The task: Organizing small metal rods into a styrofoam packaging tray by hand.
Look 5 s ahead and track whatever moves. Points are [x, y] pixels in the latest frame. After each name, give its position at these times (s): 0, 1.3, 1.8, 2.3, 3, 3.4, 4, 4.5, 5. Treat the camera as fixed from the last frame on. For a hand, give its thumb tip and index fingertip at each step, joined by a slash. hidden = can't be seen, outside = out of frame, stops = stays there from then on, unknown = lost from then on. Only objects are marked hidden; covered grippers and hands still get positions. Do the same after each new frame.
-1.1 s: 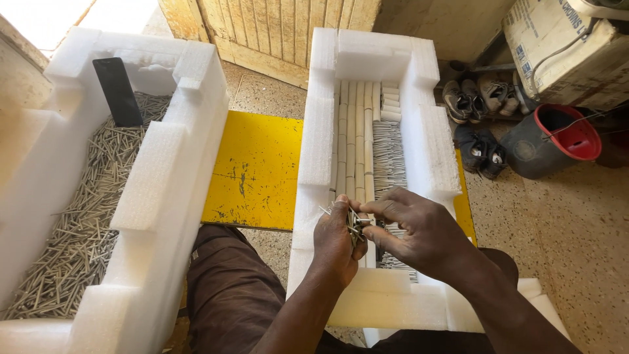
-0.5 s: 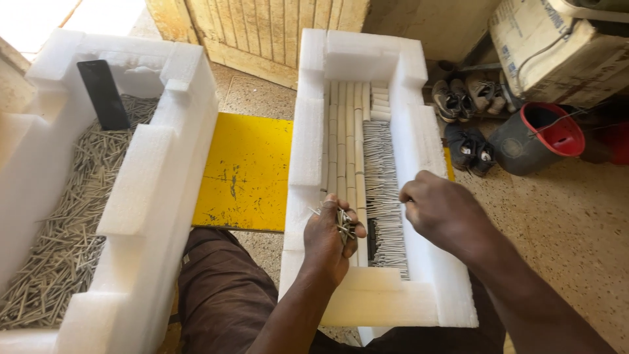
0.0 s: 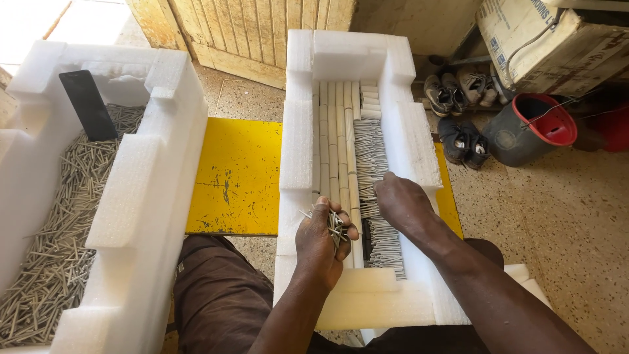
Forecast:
pinch of small metal rods: hidden hidden hidden [361, 207] [371, 194] [369, 197] [370, 200] hidden hidden
right hand: [386, 192]/[382, 197] [340, 227]/[332, 219] [342, 222]/[340, 218] [385, 214]/[376, 205] [388, 195]/[378, 196] [385, 199]/[375, 197] [385, 201]/[376, 200] [377, 208]/[369, 211] [359, 200]/[352, 198]

